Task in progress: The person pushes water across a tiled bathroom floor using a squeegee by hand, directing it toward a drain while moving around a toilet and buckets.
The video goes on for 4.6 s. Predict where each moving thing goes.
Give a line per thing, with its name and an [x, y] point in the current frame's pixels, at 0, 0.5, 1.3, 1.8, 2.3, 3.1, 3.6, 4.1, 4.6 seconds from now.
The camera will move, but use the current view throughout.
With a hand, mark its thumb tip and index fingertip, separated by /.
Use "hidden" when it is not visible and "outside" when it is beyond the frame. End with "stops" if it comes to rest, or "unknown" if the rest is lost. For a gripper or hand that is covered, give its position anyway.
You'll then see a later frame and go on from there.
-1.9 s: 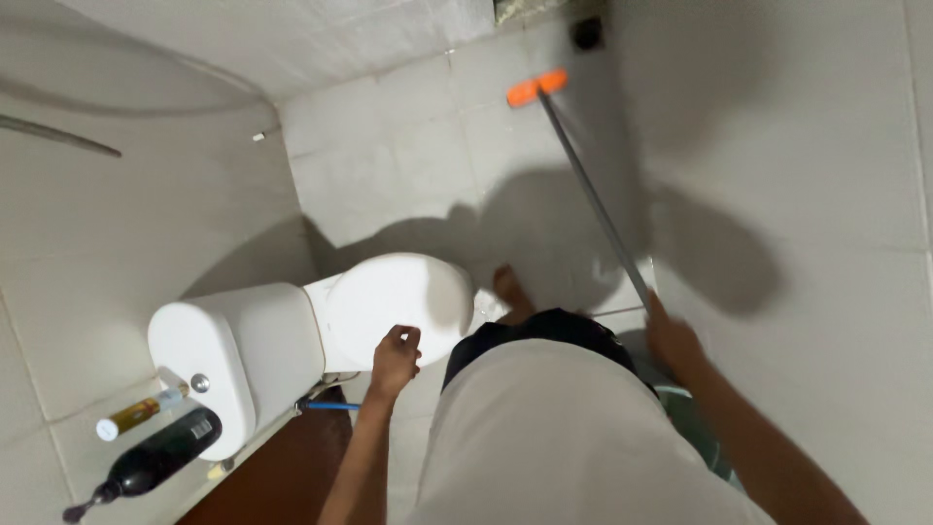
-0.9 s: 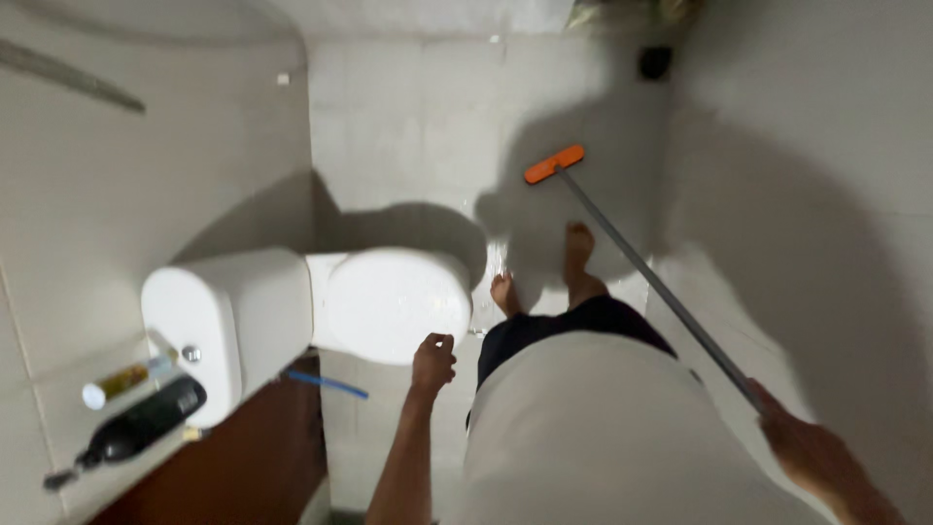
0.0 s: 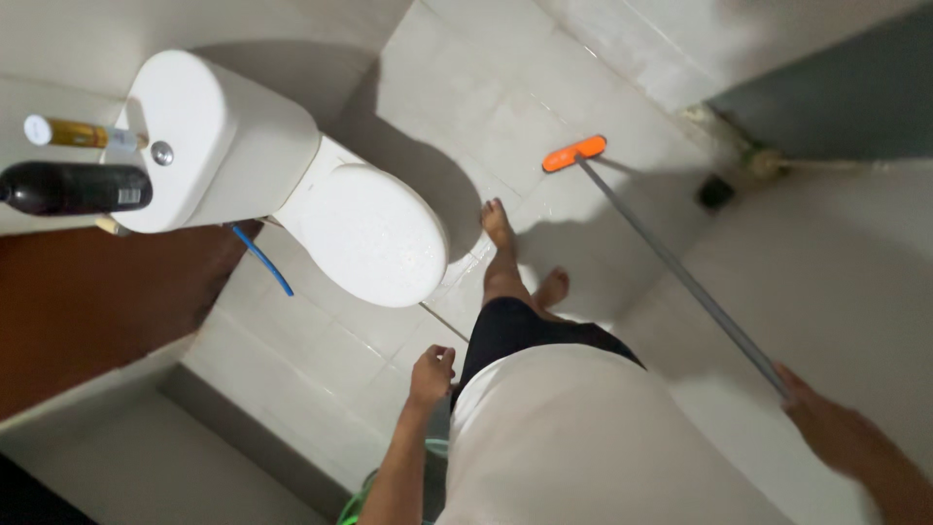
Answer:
floor squeegee with orange head and long grey handle: [671, 262] [605, 135] [521, 21] [650, 101] [488, 76] [552, 289] [529, 237] [530, 227] [552, 263]
left hand: [452, 351]/[450, 355] [416, 254]/[414, 263] [393, 251]/[395, 261] [494, 230]/[495, 241] [551, 121]/[568, 153] [657, 418]/[664, 437] [632, 339]/[639, 357] [651, 322]/[662, 342] [689, 361]/[703, 383]
right hand: [783, 401]/[781, 365] [706, 226]/[709, 210] [625, 121]/[631, 106] [848, 176]/[847, 162] [568, 152]/[570, 160] [681, 145]/[664, 134] [653, 117]/[633, 105] [641, 62]/[627, 55] [646, 55]/[627, 48]

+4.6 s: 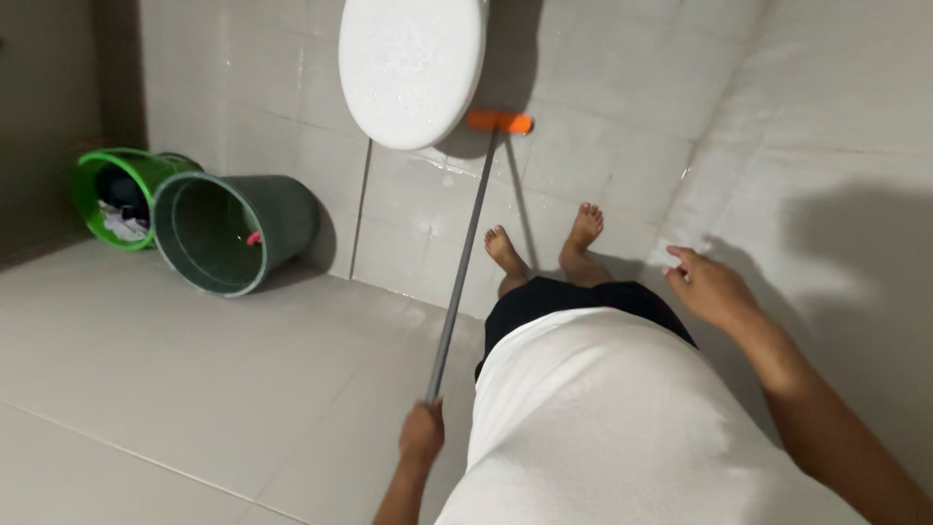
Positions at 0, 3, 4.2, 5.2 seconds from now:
floor squeegee with orange head and long grey handle: [466, 255] [553, 210] [587, 268] [633, 246]
left hand: [439, 399]/[428, 414] [535, 234]/[533, 243] [341, 300]/[336, 315] [385, 289]/[383, 296]
right hand: [667, 271]/[672, 248] [609, 199]/[599, 208] [583, 368]/[564, 373] [634, 304]/[618, 315]

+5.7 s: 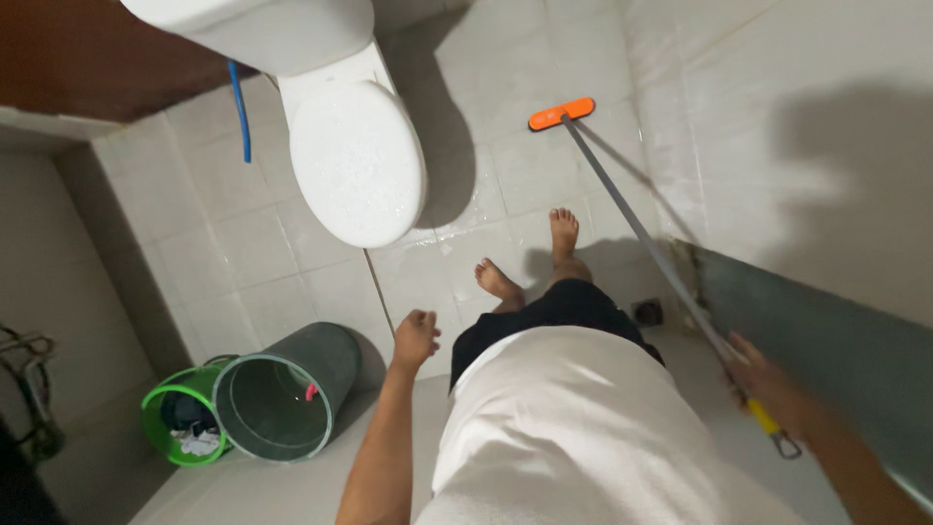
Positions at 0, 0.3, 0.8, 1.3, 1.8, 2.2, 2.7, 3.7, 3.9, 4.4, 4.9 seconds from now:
floor squeegee with orange head and long grey handle: [641, 233] [595, 167] [612, 241] [467, 184] [410, 275] [466, 151] [432, 201] [440, 171] [507, 158] [384, 233] [513, 231]
left hand: [431, 314]/[431, 320] [416, 357]/[416, 365] [440, 320]/[441, 327] [468, 274]/[460, 288] [356, 390]/[349, 394] [400, 248]/[389, 260] [331, 290]/[313, 300] [329, 214]/[317, 216] [402, 196]/[388, 198] [256, 262]/[236, 260] [402, 262]/[392, 259]
right hand: [715, 347]/[703, 344] [639, 271]/[642, 253] [693, 344]/[690, 322] [476, 280]/[482, 256] [562, 305]/[558, 293] [590, 289]/[589, 276] [627, 303]/[628, 297] [462, 384]/[469, 378] [462, 397]/[469, 391] [461, 416]/[468, 408] [485, 427]/[497, 419]

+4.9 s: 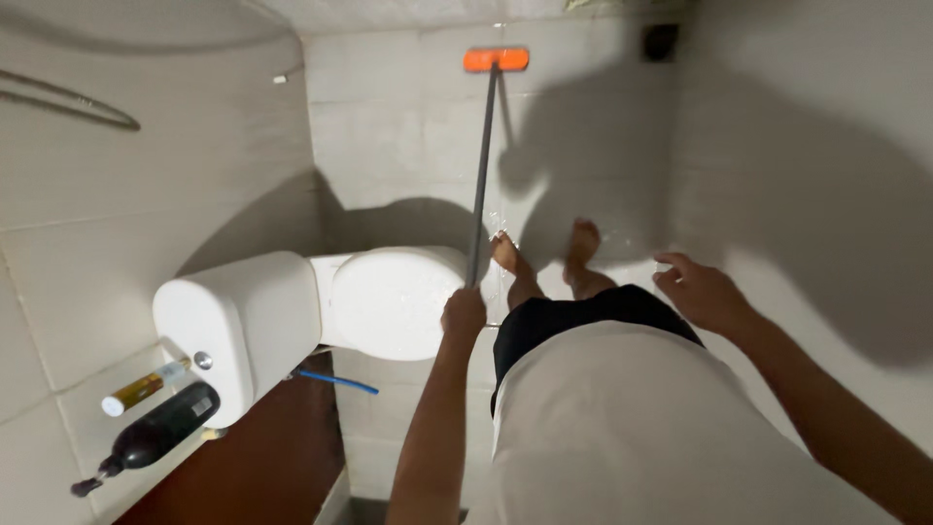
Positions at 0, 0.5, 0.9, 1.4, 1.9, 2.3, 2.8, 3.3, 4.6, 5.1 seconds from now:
floor squeegee with orange head and long grey handle: [483, 182] [512, 267] [539, 185] [564, 205] [573, 233] [601, 296] [646, 272] [673, 435] [590, 421] [536, 362]
left hand: [477, 299]/[474, 306] [497, 384]/[494, 405] [544, 292]/[546, 289] [596, 280]/[597, 240] [592, 319]/[591, 311] [600, 392]/[607, 384] [624, 348]/[637, 337] outside [571, 509]/[587, 495] [524, 419]/[538, 409]
right hand: [658, 277]/[663, 261] [678, 283]/[676, 268] [611, 310]/[595, 291] [615, 348]/[612, 362] [624, 390]/[616, 413] [635, 485]/[622, 494] [652, 430]/[643, 440] outside outside [531, 512]/[524, 519]

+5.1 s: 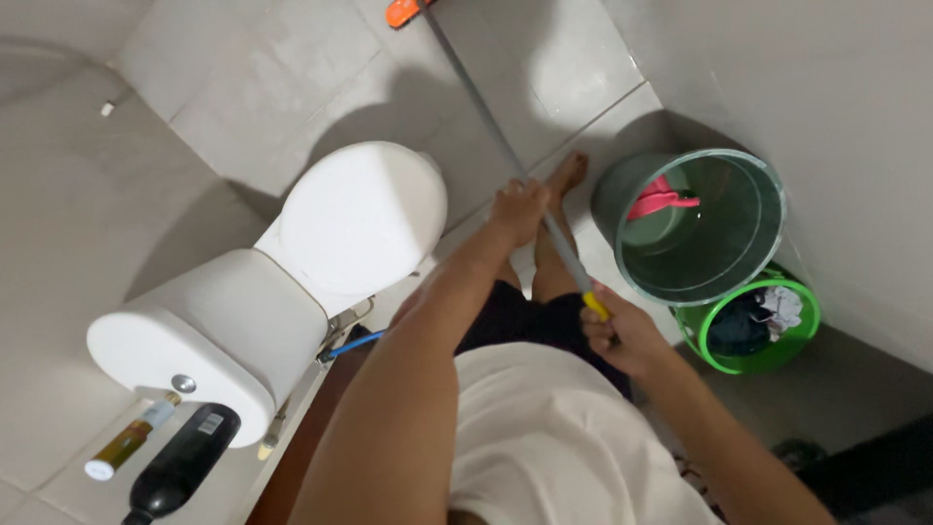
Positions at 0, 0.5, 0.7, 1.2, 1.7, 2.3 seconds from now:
floor squeegee with orange head and long grey handle: [500, 139] [583, 263] [540, 195] [608, 310] [595, 320] [547, 305]
left hand: [545, 220]/[552, 198] [628, 356]/[642, 330] [578, 292]/[588, 266] [637, 381]/[648, 364] [634, 373]/[637, 358] [582, 343]/[580, 328]
right hand: [608, 290]/[605, 303] [714, 454]/[707, 473] [636, 369]/[635, 390] [726, 478]/[725, 503] [719, 475]/[712, 487] [652, 463]/[656, 481]

